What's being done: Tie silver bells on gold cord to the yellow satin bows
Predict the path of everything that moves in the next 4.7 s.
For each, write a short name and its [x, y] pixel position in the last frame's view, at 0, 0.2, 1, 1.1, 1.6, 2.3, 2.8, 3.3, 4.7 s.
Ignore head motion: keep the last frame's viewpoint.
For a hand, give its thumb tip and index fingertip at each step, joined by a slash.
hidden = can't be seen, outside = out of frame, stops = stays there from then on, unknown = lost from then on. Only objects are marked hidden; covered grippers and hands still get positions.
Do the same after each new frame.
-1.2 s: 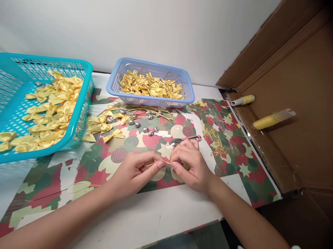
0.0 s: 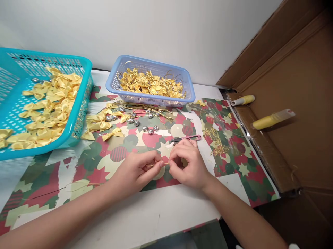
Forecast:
left hand: [161, 163]/[158, 173] [161, 162]/[158, 173] [162, 161]/[157, 173] [162, 161]/[157, 173] [161, 160]/[158, 170] [161, 159]/[156, 171] [160, 160]/[153, 172] [160, 159]/[152, 171] [161, 162]/[163, 166]
right hand: [172, 163]/[175, 168] [172, 163]/[176, 168] [170, 164]/[174, 169] [172, 164]/[175, 169] [171, 165]/[176, 174] [166, 166]/[166, 163] [170, 162]/[173, 170] [175, 162]/[175, 164] [169, 158]/[171, 168]

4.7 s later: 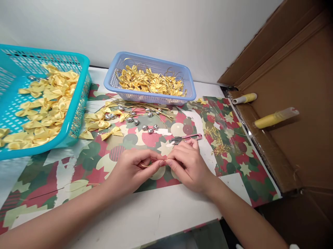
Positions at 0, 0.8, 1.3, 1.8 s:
left hand: [161, 162]/[163, 165] [161, 164]/[162, 171] [160, 162]/[157, 172] [159, 162]/[156, 173]
right hand: [170, 158]/[171, 167] [172, 158]/[172, 167] [176, 157]/[178, 167] [177, 155]/[179, 165]

